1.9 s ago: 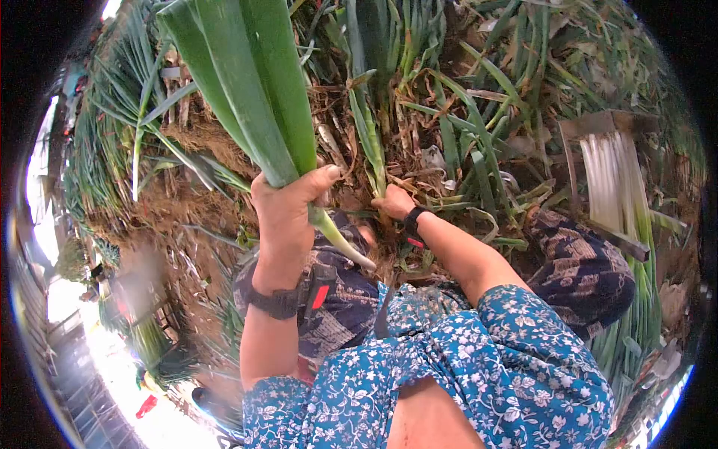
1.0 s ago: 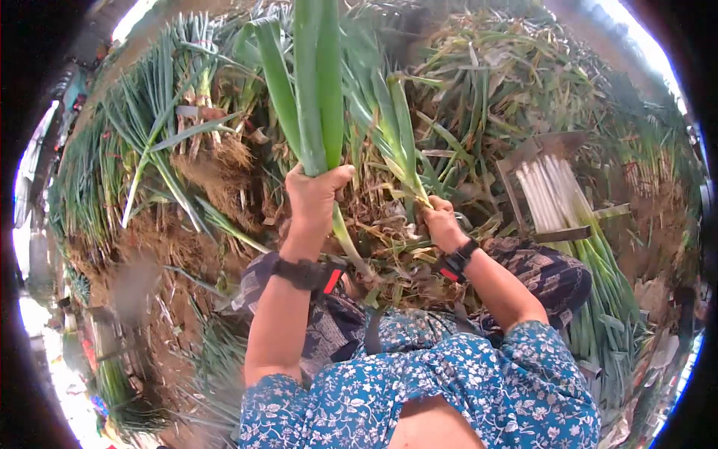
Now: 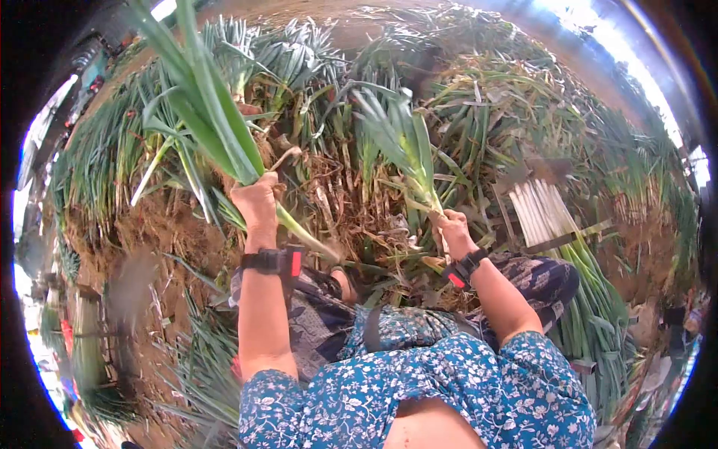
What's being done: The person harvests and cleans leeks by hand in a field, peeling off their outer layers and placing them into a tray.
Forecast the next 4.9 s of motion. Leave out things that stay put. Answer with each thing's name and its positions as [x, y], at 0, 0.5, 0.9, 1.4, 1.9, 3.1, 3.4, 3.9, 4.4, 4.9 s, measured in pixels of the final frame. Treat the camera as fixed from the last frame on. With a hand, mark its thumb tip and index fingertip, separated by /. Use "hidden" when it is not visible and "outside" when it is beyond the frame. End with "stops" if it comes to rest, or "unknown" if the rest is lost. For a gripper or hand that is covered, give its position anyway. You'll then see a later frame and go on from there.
leek with thinner white stalk: [252, 180] [326, 164] [317, 170] [293, 169] [314, 161] [296, 168] [310, 175] [321, 177] [323, 175] [315, 175]
leek with thick white stalk: [426, 191] [378, 189] [362, 181] [328, 167] [371, 162] [325, 162] [334, 171] [343, 172] [348, 167] [339, 169]
peeled leek skin and leaf: hidden hidden hidden hidden hidden hidden hidden hidden [356, 172] [371, 178]
left hand: [273, 172]/[265, 168] [344, 155]/[341, 151] [339, 161]/[338, 154] [316, 159]/[308, 152] [335, 155]/[329, 144] [321, 153]/[312, 148] [330, 161]/[323, 160] [340, 162]/[333, 161] [341, 156]/[332, 154] [331, 158]/[322, 155]
right hand: [433, 212]/[433, 223] [397, 216]/[389, 222] [360, 182]/[359, 168] [437, 267]/[436, 260] [385, 191]/[389, 191] [438, 246]/[439, 237] [433, 232]/[430, 217] [373, 195]/[371, 187] [361, 182]/[362, 167] [374, 191]/[377, 180]

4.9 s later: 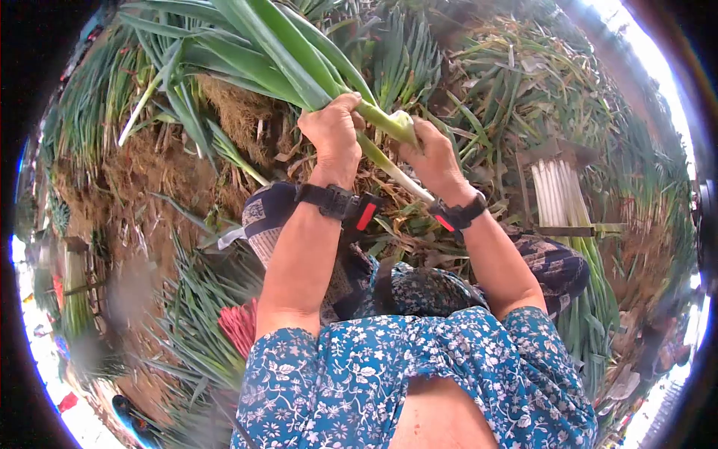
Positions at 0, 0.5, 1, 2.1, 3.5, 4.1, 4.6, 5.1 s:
leek with thinner white stalk: [334, 112] [288, 119] [247, 121] [296, 148] [231, 168] [366, 110] [694, 179] [645, 234]
leek with thick white stalk: [365, 109] [338, 107] [279, 98] [322, 134] [245, 150] [380, 83] hidden hidden
peeled leek skin and leaf: [402, 126] [451, 215] hidden hidden [465, 208] [473, 211] [484, 215] [484, 215]
left hand: [357, 95]/[347, 90] [315, 90]/[295, 76] [266, 94]/[267, 82] [330, 129]/[328, 115] [222, 144]/[236, 139] [365, 82]/[375, 76] [526, 168]/[530, 172] [527, 188]/[527, 192]
right hand: [403, 141]/[408, 128] [468, 190]/[471, 191] [427, 201]/[428, 179] [438, 172]/[441, 175] [493, 195]/[489, 199] [446, 97]/[427, 67] unknown

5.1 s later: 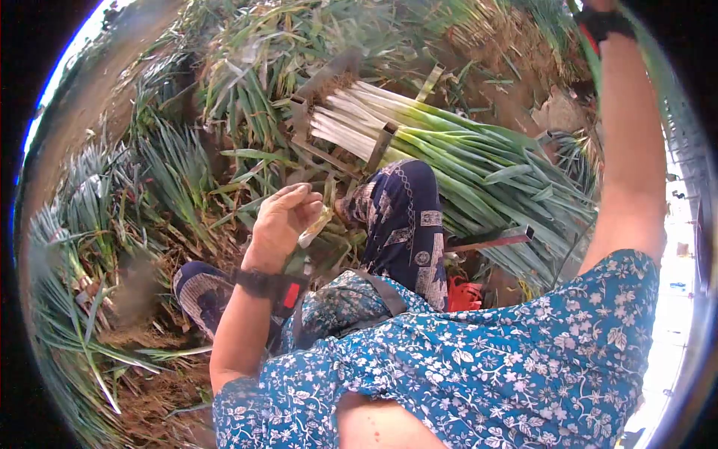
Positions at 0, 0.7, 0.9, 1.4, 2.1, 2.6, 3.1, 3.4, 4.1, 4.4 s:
leek with thinner white stalk: [431, 77] [451, 130] [468, 136] [451, 123] [451, 123] hidden hidden hidden hidden hidden
leek with thick white stalk: hidden [451, 116] [466, 122] [478, 105] [455, 128] [440, 120] [440, 120] [440, 120] hidden hidden
left hand: [300, 188]/[307, 186] [302, 219]/[307, 218] [308, 218]/[311, 219] [312, 207]/[315, 208] [369, 135]/[368, 120] [385, 115]/[389, 108] [391, 121]/[384, 111] [377, 110]/[371, 100] [199, 238]/[205, 234] [260, 267]/[252, 266]
right hand: outside [447, 138]/[451, 129] [474, 146]/[468, 129] [483, 111]/[476, 105] [460, 127]/[455, 125] [457, 155]/[442, 128] [453, 146]/[435, 130] [454, 141]/[434, 132] [276, 202]/[270, 174] [302, 211]/[320, 187]

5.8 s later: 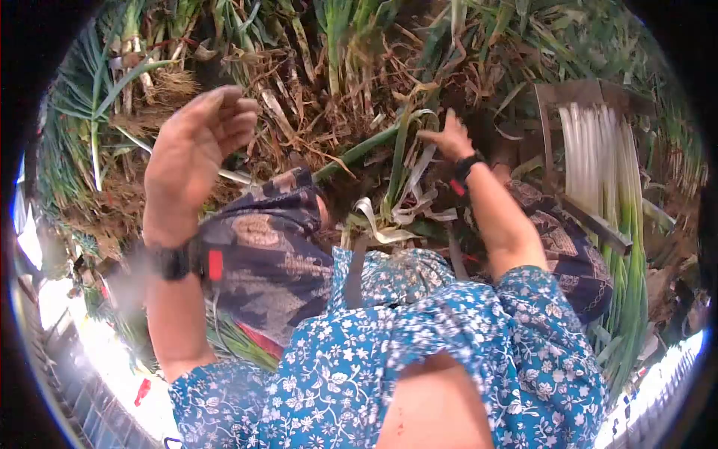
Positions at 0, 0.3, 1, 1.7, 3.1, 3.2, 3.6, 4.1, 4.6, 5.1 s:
pair of slender leeks: hidden [371, 16] [371, 16] [443, 51] [203, 188] [175, 214] [154, 277] [146, 297] [147, 285] [156, 243]
leek with fanned blue-green leaves: [337, 39] [337, 39] [337, 39] [411, 76] [355, 133] [342, 130] [375, 100] [363, 162] stops
left hand: [206, 91]/[235, 84] [219, 128]/[241, 115] [227, 150]/[244, 135] [255, 166]/[272, 149] [190, 169]/[197, 133] [152, 206]/[158, 164] [103, 243]/[115, 200] [155, 241]/[137, 193] [117, 251]/[125, 231] [136, 219]/[135, 185]
right hand: [420, 130]/[453, 106] [401, 119]/[417, 123] [388, 68]/[401, 56] [455, 122]/[459, 116] [413, 247]/[398, 211] [410, 242]/[399, 209] [413, 198]/[418, 190] [304, 230]/[291, 171] [414, 138]/[408, 128] [457, 227]/[468, 193]

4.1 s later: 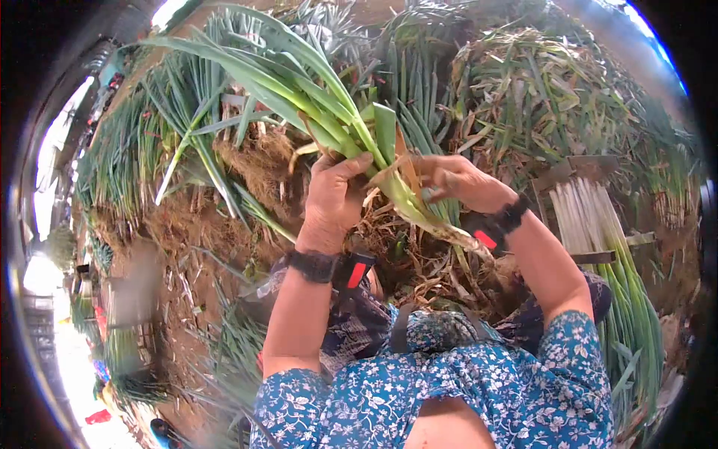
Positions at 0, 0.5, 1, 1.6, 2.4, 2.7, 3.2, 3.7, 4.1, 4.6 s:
pair of slender leeks: [365, 161] [337, 174] [335, 172] [381, 165] [383, 163] [383, 163] [420, 180] [328, 174] [301, 216] [293, 225]
left hand: [365, 155]/[365, 136] [323, 152]/[338, 148] [321, 158]/[328, 145] [393, 171]/[396, 162] [384, 162]/[392, 161] [390, 178]/[395, 163] [392, 216]/[384, 189] [319, 145]/[316, 151] [298, 185]/[290, 184] [260, 202]/[291, 190]
right hand: [432, 173]/[412, 172] [450, 194]/[446, 190] [478, 230]/[481, 214] [444, 213]/[448, 202] [452, 199]/[456, 186] [446, 208]/[449, 187] [444, 213]/[446, 191] [413, 243]/[403, 232] [471, 261]/[467, 259] [469, 203]/[469, 193]

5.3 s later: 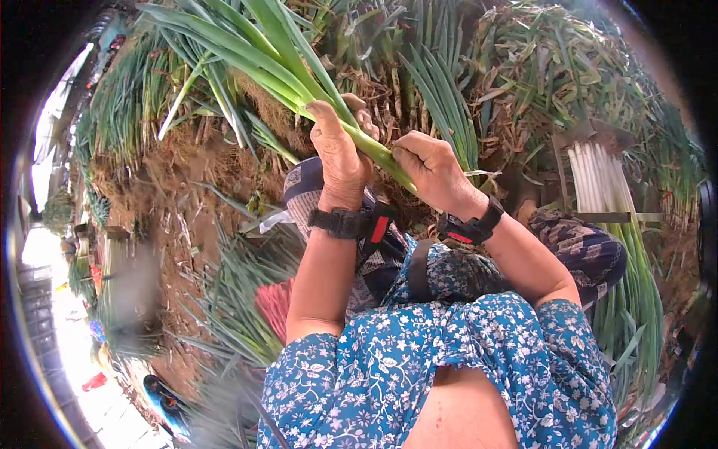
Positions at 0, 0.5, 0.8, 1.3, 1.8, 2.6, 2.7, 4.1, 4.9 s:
pair of slender leeks: [348, 132] [335, 134] [302, 128] [307, 130] [314, 122] [254, 165] [257, 165] [388, 104] [348, 103]
leek with fanned blue-green leaves: [466, 157] [466, 157] [466, 157] [466, 157] [466, 157] [466, 157] [466, 157] [444, 109] [406, 95]
left hand: [302, 101]/[358, 105] [289, 102]/[331, 81] [239, 99]/[296, 88] [243, 98]/[297, 91] [257, 86]/[302, 85] [209, 146]/[221, 149] [211, 144]/[223, 148] [418, 101]/[411, 90] [372, 94]/[361, 85]
right hand: [398, 155]/[401, 154] [457, 149]/[464, 146] [475, 164]/[478, 148] [430, 175]/[424, 169] [411, 161]/[406, 161] [451, 158]/[449, 129] [436, 159]/[431, 137] [435, 154]/[425, 135] [428, 156]/[420, 140]

